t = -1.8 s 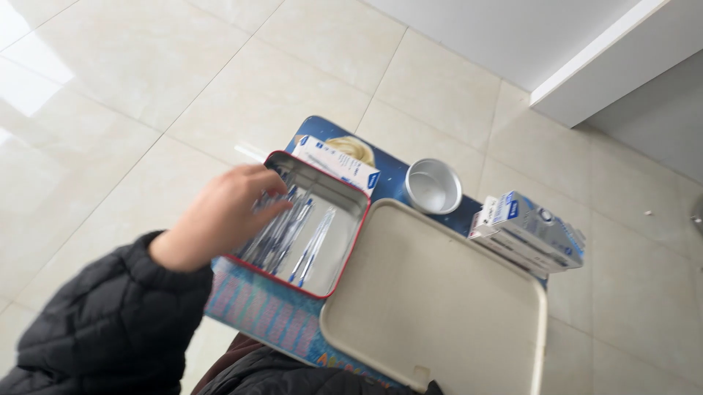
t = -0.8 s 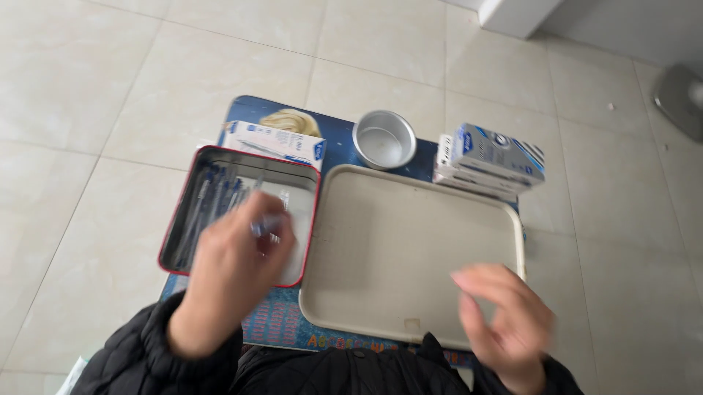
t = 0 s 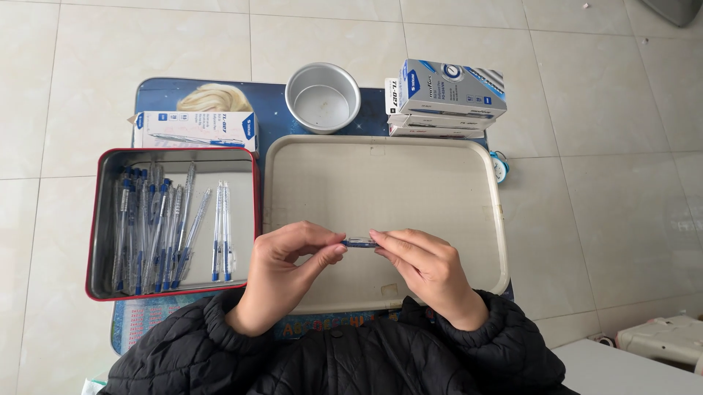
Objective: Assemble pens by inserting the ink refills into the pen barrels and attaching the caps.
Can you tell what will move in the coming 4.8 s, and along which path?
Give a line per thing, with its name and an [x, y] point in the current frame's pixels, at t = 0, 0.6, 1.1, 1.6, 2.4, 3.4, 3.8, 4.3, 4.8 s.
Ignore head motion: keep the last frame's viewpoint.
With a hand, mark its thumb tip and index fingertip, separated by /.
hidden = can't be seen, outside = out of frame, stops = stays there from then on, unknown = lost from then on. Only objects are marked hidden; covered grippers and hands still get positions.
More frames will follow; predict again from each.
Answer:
clear pen barrel: [368, 242] [379, 235] [369, 249] [382, 249] [416, 247] [492, 156] [481, 191] [485, 224] [492, 223]
blue pen clip cap: [354, 242] [325, 237] [323, 244] [289, 195] [296, 177] stops
thin ink refill: hidden hidden hidden hidden [346, 256] [337, 270] [332, 261] [347, 252] [317, 264]
left hand: [343, 251]/[343, 243] [300, 234]/[298, 242] [312, 266]/[305, 271] [284, 225]/[290, 229] [336, 267]/[343, 263] [298, 283]/[315, 264] [299, 284]/[313, 265] [306, 279]/[314, 262] [232, 231]/[210, 248]
right hand: [380, 250]/[375, 232] [388, 241]/[383, 232] [375, 254]/[369, 244] [397, 250]/[383, 246] [436, 240]/[422, 242] [477, 160]/[485, 165] [490, 206]/[487, 215] [483, 236]/[486, 232] [473, 224]/[479, 221]

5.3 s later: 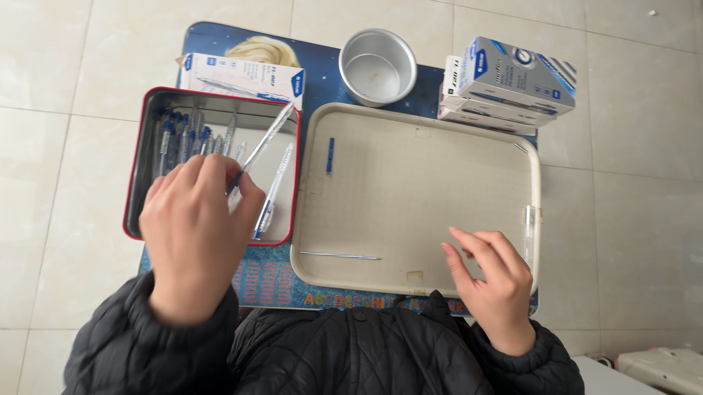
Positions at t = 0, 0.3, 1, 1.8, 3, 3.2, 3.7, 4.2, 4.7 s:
clear pen barrel: [259, 148] [396, 253] [420, 260] [443, 245] [450, 258] [476, 234] [453, 211] [510, 181] [562, 154]
blue pen clip cap: hidden hidden [419, 257] [349, 164] [361, 155] stops
thin ink refill: hidden hidden hidden hidden [399, 243] [388, 237] [373, 245] stops
small metal spring: hidden hidden hidden hidden [427, 242] [424, 224] [416, 184] [424, 168] [540, 139]
left hand: [245, 184]/[236, 191] [403, 261]/[396, 251] [394, 264]/[396, 258] [327, 189]/[334, 194] [377, 248]/[378, 249] [368, 245]/[366, 244] [348, 245]/[347, 252] stops
right hand: [449, 244]/[453, 235] [416, 263]/[408, 255] [430, 258]/[429, 255] [449, 248]/[450, 244] [435, 252]/[427, 230] [447, 231]/[442, 228] [439, 210]/[437, 195] [441, 167]/[435, 167] [547, 166]/[548, 157]

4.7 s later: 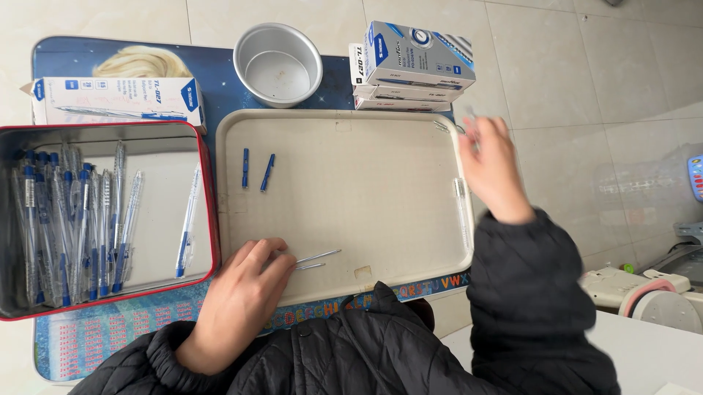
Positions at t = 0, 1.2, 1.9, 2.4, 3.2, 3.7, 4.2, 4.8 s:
clear pen barrel: [472, 126] [460, 203] stops
clear pen barrel: hidden hidden [337, 255] [364, 255] [392, 227] [372, 244] [443, 209] [388, 262]
blue pen clip cap: hidden hidden hidden [338, 246] [243, 199] [247, 129] stops
thin ink refill: [308, 258] [303, 271] stops
thin ink refill: hidden hidden hidden hidden hidden hidden [354, 216] [334, 229]
left hand: [283, 265]/[281, 271] [156, 236]/[133, 245] [335, 263]/[325, 253] [323, 263]/[322, 257] [220, 227]/[222, 235] [286, 197]/[284, 169] [310, 249]/[316, 249] [293, 252]/[310, 234]
right hand: [462, 139]/[461, 131] [405, 228]/[413, 204] [351, 261]/[356, 240] [377, 240]/[370, 234] [398, 230]/[400, 222] [396, 231]/[383, 234] [421, 215]/[405, 221] [371, 225]/[359, 225]

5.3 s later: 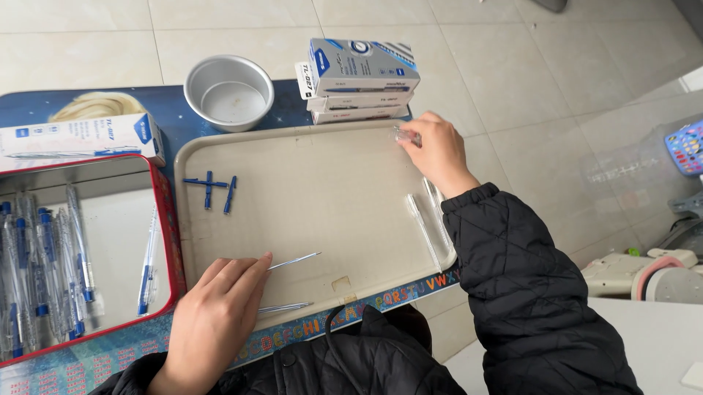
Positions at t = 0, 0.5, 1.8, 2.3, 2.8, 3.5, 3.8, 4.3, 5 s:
clear pen barrel: [406, 136] [420, 188] [423, 197] stops
clear pen barrel: [148, 261] [148, 261] [148, 261] [108, 193] [332, 251] [335, 239] [350, 228] [328, 238] [411, 240]
blue pen clip cap: hidden hidden hidden hidden [313, 253] [285, 242] [209, 189] [220, 192] [220, 192]
thin ink refill: [286, 263] [284, 276] [280, 282] stops
left hand: [263, 273]/[267, 257] [241, 287]/[270, 265] [130, 252]/[111, 264] [107, 237]/[97, 263] [311, 264]/[303, 249] [260, 248]/[260, 251] [211, 220]/[211, 223] [248, 226]/[260, 195] [284, 254]/[297, 243]
right hand: [401, 141]/[402, 137] [431, 203]/[428, 190] [386, 212]/[392, 196] [350, 239]/[353, 224] [344, 252]/[330, 236] [348, 242]/[341, 234] [355, 235]/[351, 227] [351, 228]/[333, 232] [367, 228]/[351, 208]

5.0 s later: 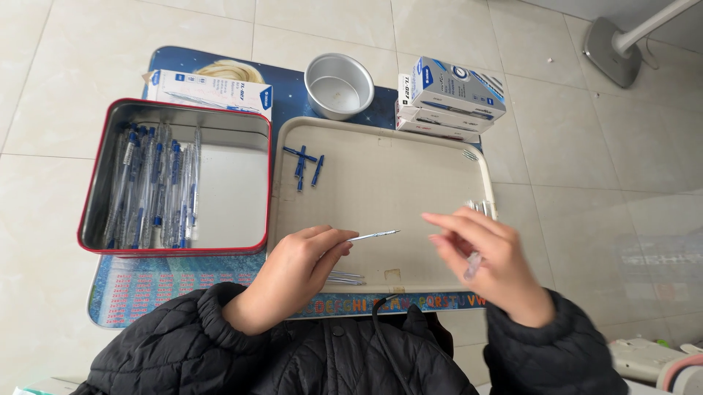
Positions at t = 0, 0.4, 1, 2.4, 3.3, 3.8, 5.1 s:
clear pen barrel: [473, 264] [472, 218] [504, 179] [465, 222] stops
thin ink refill: [366, 236] [355, 240] [341, 241] [338, 252] [337, 254] stops
left hand: [345, 246]/[356, 240] [338, 247]/[339, 234] [328, 254]/[324, 245] [326, 262]/[325, 254] [325, 264]/[326, 255] [340, 299]/[321, 280] [238, 243]/[224, 232]
right hand: [430, 242]/[422, 220] [432, 216]/[430, 218] [500, 186]/[496, 191] [485, 169]/[485, 163] [481, 163]/[483, 169] [490, 183]/[489, 187] [488, 222]/[491, 210]

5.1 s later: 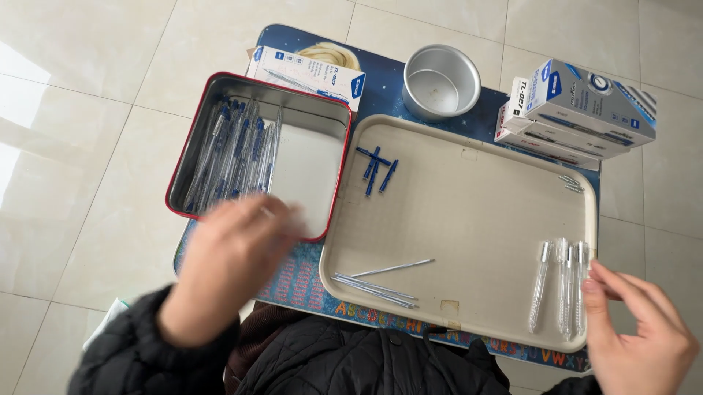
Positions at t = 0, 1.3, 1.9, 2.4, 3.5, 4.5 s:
clear pen barrel: hidden [458, 285] [466, 288] [471, 281] [484, 261] [547, 276]
blue pen clip cap: hidden [448, 279] [464, 285] [454, 277] [385, 170] [385, 170]
thin ink refill: hidden hidden hidden hidden [460, 257] [432, 243]
left hand: [303, 232]/[292, 219] [453, 302]/[449, 277] [438, 308]/[441, 281] [439, 287]/[428, 277] [445, 251]/[455, 224] [409, 249]/[409, 248]
right hand: [589, 274]/[597, 261] [478, 291]/[475, 277] [481, 290]/[479, 283] [470, 290]/[478, 274] [513, 275]/[494, 266] [503, 250]/[496, 245]

